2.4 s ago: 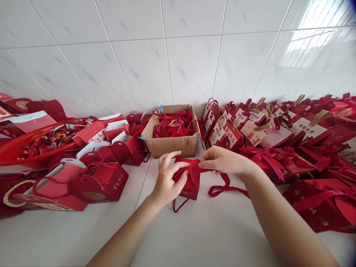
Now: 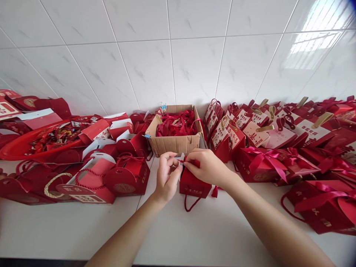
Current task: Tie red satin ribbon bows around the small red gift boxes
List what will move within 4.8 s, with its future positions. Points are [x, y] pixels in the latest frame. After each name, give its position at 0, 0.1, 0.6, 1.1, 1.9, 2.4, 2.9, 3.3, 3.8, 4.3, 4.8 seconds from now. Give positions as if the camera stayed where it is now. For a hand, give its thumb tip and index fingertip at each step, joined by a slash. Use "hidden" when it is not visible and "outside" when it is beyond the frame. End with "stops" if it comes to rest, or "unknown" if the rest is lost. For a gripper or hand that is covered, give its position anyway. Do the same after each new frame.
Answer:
red satin ribbon: [215, 191] [215, 191] [216, 190] [194, 163] [194, 165] [194, 166] [195, 165] [196, 166] [196, 166] [198, 168] [196, 164]
left hand: [181, 165]/[176, 157] [177, 162]/[175, 158] [181, 156]/[178, 167] [160, 102]/[163, 118] unknown
right hand: [188, 163]/[188, 169] [186, 163]/[186, 169] [187, 163]/[187, 165] [220, 183]/[210, 168] [218, 166]/[214, 163] [208, 168]/[207, 169] [206, 161]/[213, 166] [210, 164]/[221, 169] [212, 163]/[221, 169] [212, 168]/[223, 170] [219, 162]/[225, 165]

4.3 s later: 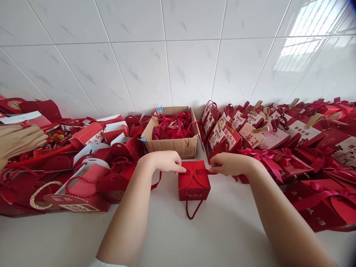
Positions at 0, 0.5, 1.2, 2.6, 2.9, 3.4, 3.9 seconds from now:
small red gift box with cord handle: [194, 182] [194, 182] [194, 183] [192, 183] [192, 183] [198, 192] [193, 197]
red satin ribbon: [196, 172] [195, 168] [195, 170] [180, 143] [180, 143] [181, 145] [177, 146]
left hand: [188, 172]/[176, 175] [173, 154]/[159, 159] [158, 131]/[168, 126] [179, 120]/[180, 124] [179, 119]/[180, 126] [178, 120]/[179, 124] [175, 122]/[176, 125]
right hand: [210, 171]/[221, 173] [217, 165]/[223, 168] [234, 149]/[225, 147] [228, 112]/[227, 126] [229, 112]/[227, 128] [238, 111]/[236, 130] [240, 114]/[241, 137]

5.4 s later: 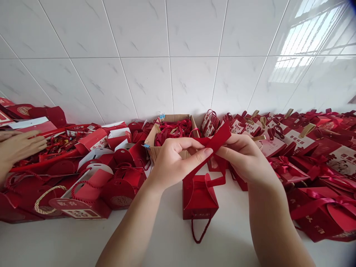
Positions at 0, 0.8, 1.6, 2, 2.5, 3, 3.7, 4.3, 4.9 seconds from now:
red satin ribbon: [209, 146] [203, 159] [200, 157] [197, 150] [201, 160] [197, 171] [199, 178] [199, 182] [198, 183]
left hand: [212, 150]/[213, 153] [203, 148]/[198, 162] [195, 158]/[197, 158] [183, 153]/[185, 150] [181, 159]/[179, 165] [156, 166]/[159, 166] [158, 167]/[155, 172] [168, 171]/[165, 179] [172, 175]/[167, 183]
right hand: [212, 150]/[206, 149] [212, 158]/[215, 170] [208, 157]/[216, 167] [210, 148]/[214, 160] [220, 156]/[235, 169] [233, 169]/[232, 179] [239, 163]/[238, 168] [232, 166]/[234, 174] [221, 173]/[225, 184]

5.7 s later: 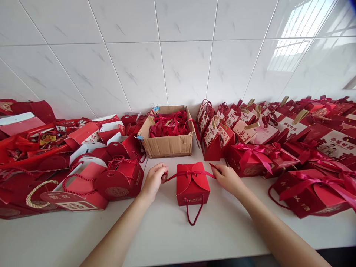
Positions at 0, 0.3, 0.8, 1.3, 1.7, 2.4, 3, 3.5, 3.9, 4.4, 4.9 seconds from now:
small red gift box with cord handle: [192, 185] [192, 185] [192, 185] [193, 185] [193, 186] [194, 184] [193, 184] [192, 191] [194, 175] stops
red satin ribbon: [191, 173] [191, 173] [191, 174] [192, 175] [192, 175] [193, 175] [193, 174] [192, 182] [193, 167] stops
left hand: [168, 169]/[163, 175] [169, 170]/[164, 176] [173, 173]/[170, 179] [172, 175]/[169, 180] [169, 176]/[165, 180] [171, 173]/[168, 167] [176, 172]/[176, 178] [184, 188]/[172, 184] [187, 186]/[184, 174] [188, 187]/[182, 177] [188, 188]/[181, 178]
right hand: [212, 168]/[218, 177] [212, 170]/[215, 179] [212, 171]/[215, 180] [217, 170]/[218, 177] [219, 170]/[220, 176] [215, 167]/[214, 161] [207, 170]/[210, 177] [210, 216]/[212, 187] [202, 187]/[207, 177] [202, 188]/[206, 178] [203, 187]/[211, 181]

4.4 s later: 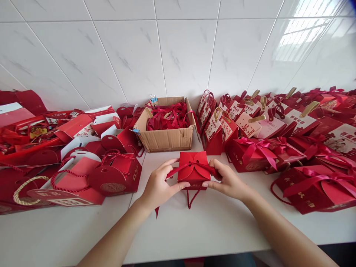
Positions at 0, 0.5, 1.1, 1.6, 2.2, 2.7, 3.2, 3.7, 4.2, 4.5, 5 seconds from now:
small red gift box with cord handle: [194, 171] [193, 171] [193, 178] [192, 178] [192, 179] [192, 184] [191, 182] [190, 185] stops
red satin ribbon: [194, 164] [193, 164] [193, 170] [193, 171] [195, 170] [197, 169] [198, 165] [196, 171] stops
left hand: [188, 183]/[181, 173] [188, 184]/[180, 174] [178, 170]/[174, 181] [176, 170]/[170, 183] [172, 167]/[169, 168] [203, 156]/[196, 158] [200, 153]/[197, 160] [205, 160]/[197, 167] [189, 164]/[188, 167] [185, 172]/[181, 170] [180, 170]/[184, 178]
right hand: [203, 184]/[207, 174] [203, 183]/[212, 177] [209, 169]/[218, 178] [208, 170]/[217, 180] [218, 172]/[211, 171] [203, 165]/[192, 156] [202, 166]/[202, 167] [199, 170]/[201, 168] [198, 172]/[194, 172] [198, 173]/[193, 175] [196, 173]/[188, 172]

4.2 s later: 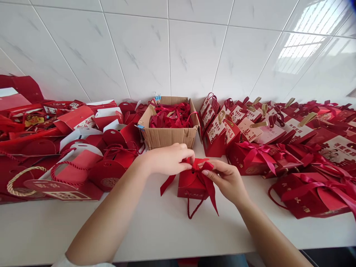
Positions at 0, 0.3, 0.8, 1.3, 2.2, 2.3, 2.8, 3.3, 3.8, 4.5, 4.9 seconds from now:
left hand: [195, 163]/[192, 166] [190, 171]/[185, 169] [187, 168]/[189, 177] [197, 165]/[203, 176] [198, 171]/[192, 168] [197, 171]/[191, 168] [197, 169]/[195, 168] [192, 165]/[195, 169] [196, 161]/[199, 167] [204, 164]/[201, 168] [193, 166]/[192, 168]
right hand: [203, 172]/[199, 172] [203, 173]/[197, 174] [200, 173]/[192, 172] [199, 178]/[196, 181] [202, 170]/[200, 178] [202, 168]/[200, 172] [203, 167]/[201, 166] [200, 172]/[197, 169] [205, 166]/[201, 176] [208, 162]/[199, 167] [208, 164]/[207, 168]

